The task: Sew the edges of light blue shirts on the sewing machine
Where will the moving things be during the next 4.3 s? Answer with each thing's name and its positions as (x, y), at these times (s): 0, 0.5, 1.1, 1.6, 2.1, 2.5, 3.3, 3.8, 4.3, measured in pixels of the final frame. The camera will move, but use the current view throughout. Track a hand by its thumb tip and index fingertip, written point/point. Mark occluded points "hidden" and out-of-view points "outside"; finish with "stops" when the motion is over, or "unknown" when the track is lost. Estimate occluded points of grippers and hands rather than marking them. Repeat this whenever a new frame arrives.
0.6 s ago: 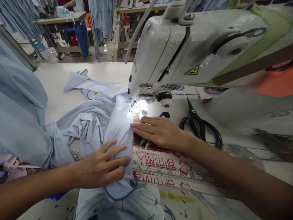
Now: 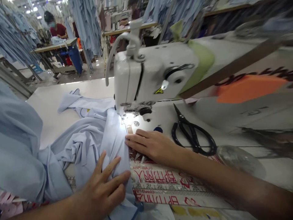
light blue shirt with dark blue trim: (94, 141) (93, 127) (95, 128) (92, 126) (92, 125) (92, 123) (93, 122) (92, 120) (92, 122)
left hand: (121, 189)/(122, 193) (116, 148)/(122, 154) (122, 144)/(130, 142) (120, 152)/(130, 152) (125, 140)/(127, 140) (120, 136)/(123, 136) (120, 131)/(123, 133) (121, 130)/(126, 129) (126, 140)/(125, 142)
right hand: (137, 146)/(127, 141) (136, 135)/(127, 134) (141, 133)/(127, 131) (142, 141)/(128, 137) (143, 132)/(130, 125) (136, 132)/(125, 128) (142, 132)/(129, 128) (141, 136)/(126, 129) (140, 134)/(127, 128)

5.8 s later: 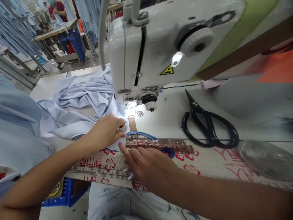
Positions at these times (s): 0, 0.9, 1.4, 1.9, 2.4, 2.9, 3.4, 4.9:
small black thread snips: hidden hidden hidden hidden hidden (139, 123) (132, 114) (142, 115)
left hand: (124, 133)/(119, 131) (121, 144)/(127, 139) (120, 139)/(124, 137) (120, 138)/(123, 137) (122, 127)/(122, 128) (121, 137)/(126, 132) (124, 130)/(125, 127) (117, 117)/(115, 120)
right hand: (132, 160)/(119, 146) (133, 127)/(129, 127) (130, 130)/(126, 131) (130, 134)/(125, 134) (133, 138)/(128, 137) (129, 125)/(126, 121) (127, 118)/(130, 118) (134, 116)/(135, 117)

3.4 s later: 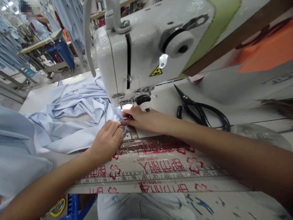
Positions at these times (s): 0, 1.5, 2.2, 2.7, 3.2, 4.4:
small black thread snips: (129, 117) (138, 116) (133, 123) (135, 125) (134, 125) hidden
left hand: (124, 133)/(125, 130) (114, 122)/(113, 125) (113, 119)/(111, 123) (114, 120)/(112, 123) (114, 121)/(112, 122) (120, 137)/(124, 133)
right hand: (125, 121)/(127, 120) (131, 118)/(132, 119) (126, 122)/(125, 122) (128, 122)/(127, 124) (128, 123)/(126, 124) (145, 122)/(131, 119)

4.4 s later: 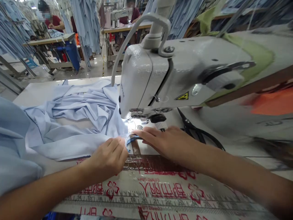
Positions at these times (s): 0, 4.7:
light blue shirt with dark blue trim: (78, 116) (84, 109)
left hand: (123, 150)/(127, 146) (130, 132)/(128, 133)
right hand: (149, 138)/(135, 133) (142, 135)/(141, 126)

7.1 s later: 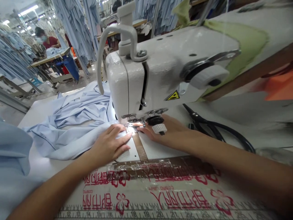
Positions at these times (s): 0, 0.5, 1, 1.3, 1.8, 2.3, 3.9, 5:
light blue shirt with dark blue trim: (76, 119) (74, 119) (71, 119) (58, 149) (82, 167) (73, 194) (78, 199) (82, 208)
large black scissors: (212, 128) (212, 128) (212, 128) (212, 128) (212, 128) (212, 128) outside (131, 193)
small black thread snips: hidden hidden (147, 135) (116, 158) outside (111, 170) hidden hidden
left hand: (131, 147)/(132, 135) (125, 140)/(130, 134) (109, 123)/(110, 128) (82, 157)/(85, 159) (110, 110)/(108, 106) (91, 155)/(95, 156) (84, 163)/(83, 162) (97, 183)/(98, 181)

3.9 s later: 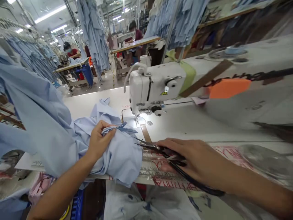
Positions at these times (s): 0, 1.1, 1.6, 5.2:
large black scissors: (176, 160) (147, 134) (151, 142) hidden
left hand: (115, 128)/(113, 129) (122, 138)/(122, 140) (119, 133)/(121, 130) unknown
right hand: (164, 161)/(157, 149) (133, 138)/(130, 129) (138, 153)/(138, 130) unknown

